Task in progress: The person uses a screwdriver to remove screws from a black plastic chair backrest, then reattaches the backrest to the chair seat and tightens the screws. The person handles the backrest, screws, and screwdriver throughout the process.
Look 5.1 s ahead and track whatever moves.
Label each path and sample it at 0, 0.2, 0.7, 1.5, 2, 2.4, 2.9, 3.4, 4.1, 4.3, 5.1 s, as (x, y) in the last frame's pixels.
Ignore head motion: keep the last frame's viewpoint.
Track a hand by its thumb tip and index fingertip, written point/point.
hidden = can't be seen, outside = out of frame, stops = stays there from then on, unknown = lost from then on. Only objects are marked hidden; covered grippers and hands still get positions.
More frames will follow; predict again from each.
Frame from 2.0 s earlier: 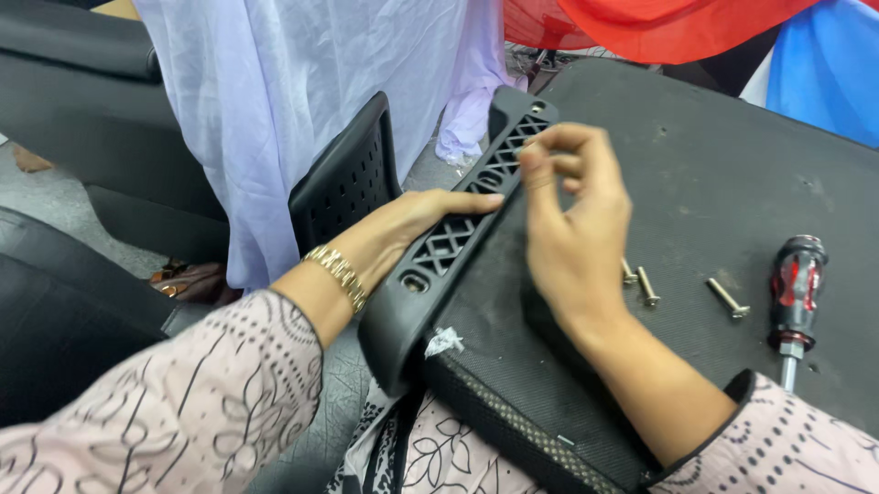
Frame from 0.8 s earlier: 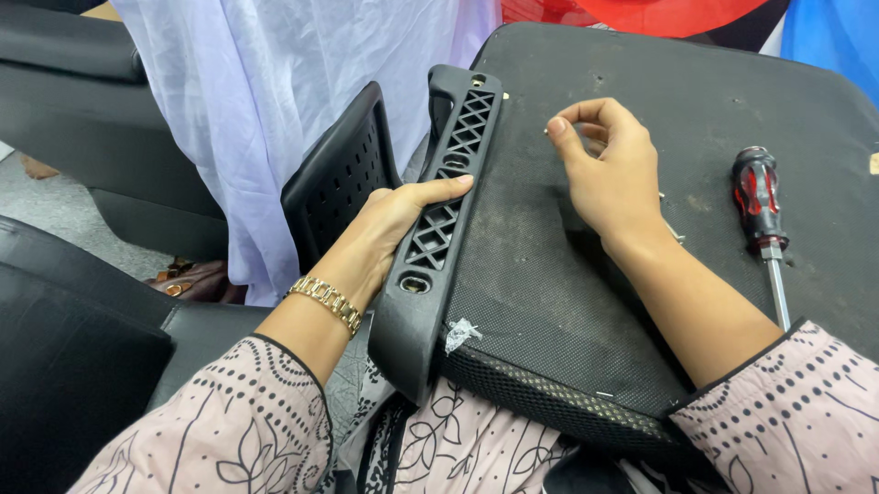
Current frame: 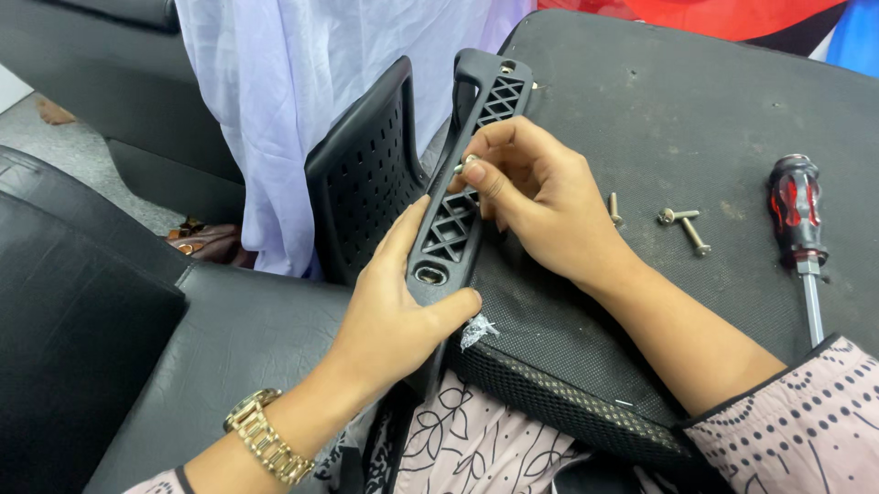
black plastic lattice chair part: (459, 199) (475, 175) (507, 176) (489, 167) (512, 159) (487, 166) (493, 162) (492, 181) (495, 168) (484, 180) (485, 188)
metal screw: (463, 167) (517, 127) (535, 118) (459, 193) (495, 191) (456, 209) (468, 233) (456, 242) hidden hidden hidden
left hand: (475, 293)/(431, 194) (482, 269)/(440, 183) (501, 276)/(466, 178) (477, 298)/(435, 213) (495, 285)/(460, 190) (472, 290)/(436, 194) (483, 284)/(445, 189) (471, 286)/(446, 190) (420, 167)/(453, 182) (524, 118)/(516, 156) (525, 138)/(505, 180)
right hand: (471, 170)/(472, 162) (529, 115)/(530, 117) (551, 122)/(549, 113) (473, 199)/(466, 182) (507, 188)/(499, 175) (474, 214)/(466, 194) (473, 237)/(472, 224) (446, 247)/(456, 238) (441, 248)/(448, 236) (431, 247)/(438, 232) (426, 265)/(437, 248)

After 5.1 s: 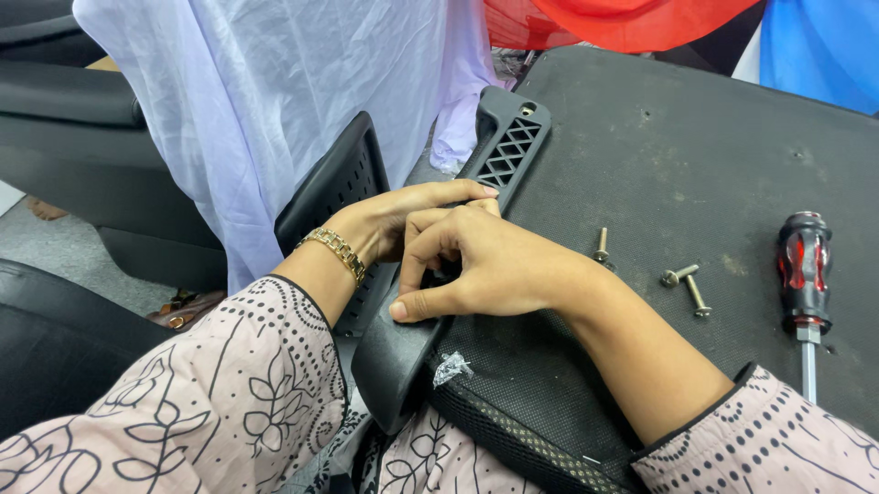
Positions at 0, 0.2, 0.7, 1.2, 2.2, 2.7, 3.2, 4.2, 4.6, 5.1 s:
metal screw: hidden hidden hidden hidden (440, 282) (433, 294) stops
red and black screwdriver: (805, 299) (805, 299) (805, 299) (805, 299) (805, 299) (805, 299) (805, 299) (805, 299) (813, 291) (576, 87)
left hand: (489, 186)/(476, 226) (490, 185)/(473, 227) (378, 296)/(404, 257) (447, 374)/(397, 265) (440, 370)/(405, 254) (442, 380)/(400, 264) (447, 379)/(400, 263) (435, 310)/(418, 303) (437, 316)/(426, 282) (439, 312)/(443, 288)
right hand: (400, 325)/(413, 304) (400, 325)/(410, 307) (412, 310)/(423, 295) (414, 310)/(428, 289) (448, 270)/(438, 262) (434, 286)/(432, 282) (423, 306)/(432, 288) (540, 189)/(561, 189) (769, 249)/(811, 255) (633, 10)/(627, 8)

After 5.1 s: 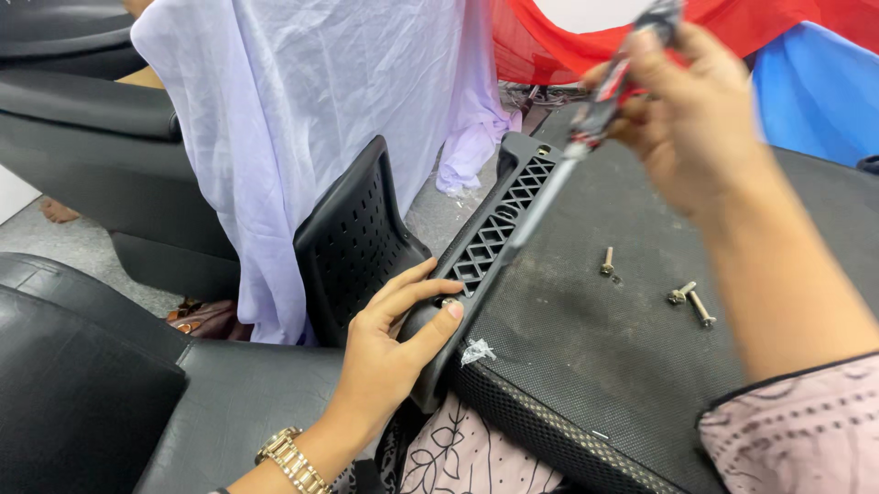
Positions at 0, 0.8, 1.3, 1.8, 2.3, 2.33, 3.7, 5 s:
red and black screwdriver: (599, 113) (486, 165) (482, 170) (467, 175) (441, 141) (441, 133) hidden hidden
right hand: (647, 52)/(641, 50) (535, 86)/(569, 37) (534, 101)/(562, 61) (500, 118)/(550, 47) (498, 85)/(469, 7) (490, 85)/(458, 13) (405, 102)/(423, 28) (406, 113)/(416, 11)

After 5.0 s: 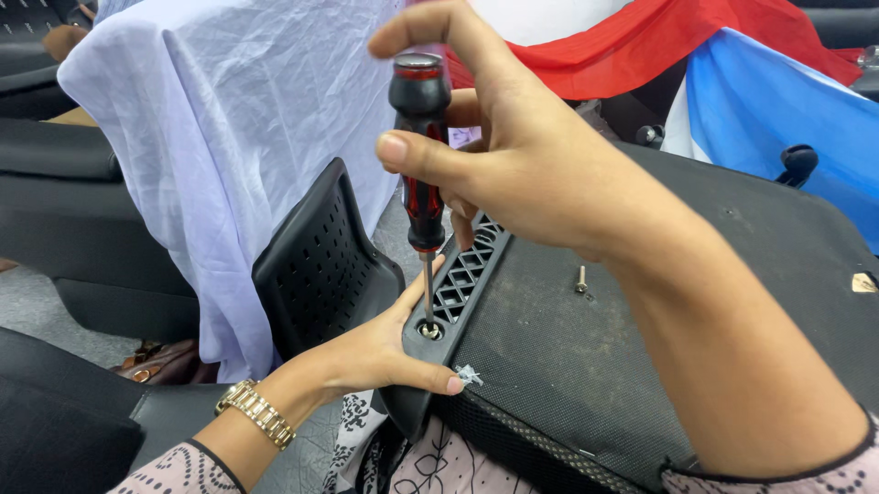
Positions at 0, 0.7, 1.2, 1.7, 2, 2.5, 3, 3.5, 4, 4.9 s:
metal screw: (430, 331) (435, 330) (442, 330) (445, 337) (444, 333) (447, 322) (437, 329) (447, 328) (440, 329) (438, 329)
red and black screwdriver: (423, 199) (446, 216) (457, 210) (461, 211) (463, 205) (461, 197) (463, 220) (460, 214) (457, 209) (425, 214)
left hand: (457, 386)/(433, 258) (448, 389)/(417, 278) (460, 388)/(436, 271) (460, 402)/(440, 273) (398, 273)/(434, 271) (523, 250)/(529, 184) (494, 243)/(503, 209) (506, 240)/(508, 185) (506, 225)/(508, 187) (485, 262)/(485, 221)
right hand: (368, 153)/(373, 47) (436, 163)/(416, 100) (418, 152)/(463, 99) (460, 154)/(477, 102) (461, 149)/(481, 91) (435, 143)/(430, 88) (462, 184)/(483, 125) (447, 176)/(472, 110) (444, 152)/(451, 87) (399, 174)/(441, 118)

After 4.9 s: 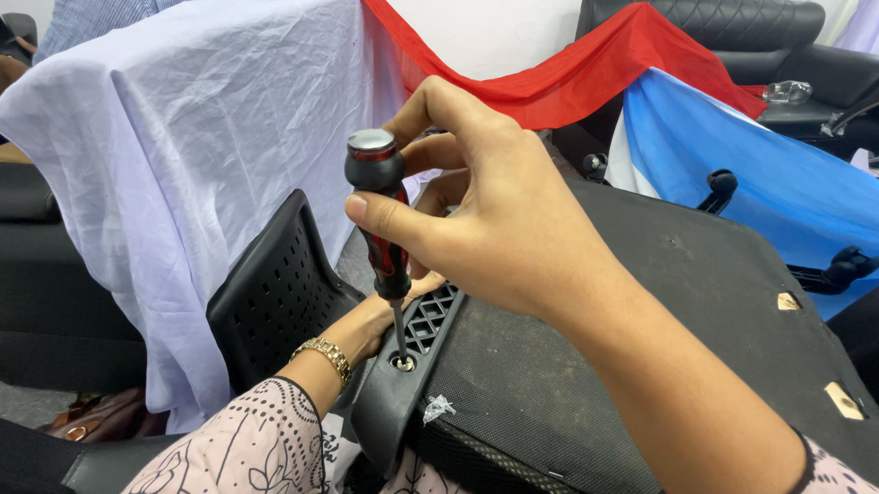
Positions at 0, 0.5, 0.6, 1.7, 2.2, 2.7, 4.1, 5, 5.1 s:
red and black screwdriver: (387, 250) (401, 242) (403, 242) (412, 257) (409, 244) (408, 250) (410, 250) (419, 237) (415, 238)
left hand: (453, 284)/(451, 243) (466, 251)/(467, 207) (465, 261)/(465, 217) (470, 266)/(468, 220) (480, 241)/(486, 193) (470, 257)/(461, 208) (483, 259)/(485, 240) (472, 227)/(468, 176) (464, 239)/(457, 189)
right hand: (359, 212)/(399, 156) (395, 202)/(377, 138) (390, 200)/(382, 131) (380, 204)/(439, 160) (395, 203)/(354, 138) (369, 192)/(436, 153) (384, 200)/(385, 144) (413, 191)/(388, 125) (417, 195)/(409, 134)

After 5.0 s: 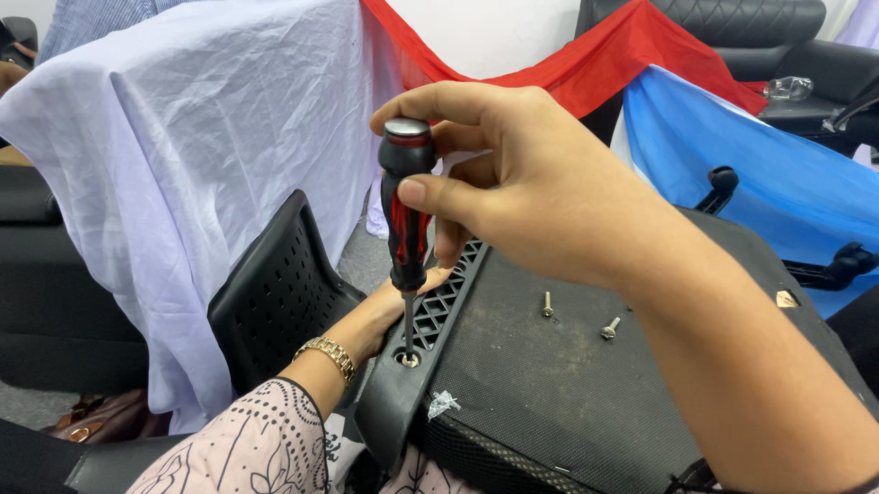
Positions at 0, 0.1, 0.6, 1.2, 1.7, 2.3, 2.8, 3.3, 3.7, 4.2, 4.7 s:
red and black screwdriver: (408, 240) (405, 240) (408, 241) (411, 248) (407, 252) (415, 251) (393, 251) (400, 239) (403, 252) (418, 245) (414, 243)
left hand: (465, 228)/(462, 178) (458, 241)/(452, 191) (465, 242)/(456, 192) (461, 261)/(456, 209) (461, 258)/(454, 203) (469, 246)/(480, 228) (456, 259)/(458, 214) (477, 213)/(486, 181) (462, 263)/(459, 216) (450, 267)/(446, 268) (457, 254)/(454, 246)
right hand: (401, 194)/(375, 128) (405, 197)/(398, 137) (370, 204)/(386, 113) (384, 199)/(431, 148) (406, 221)/(386, 151) (382, 198)/(421, 142) (365, 219)/(386, 132) (388, 202)/(370, 110) (388, 220)/(431, 152) (420, 193)/(394, 132) (401, 202)/(397, 121)

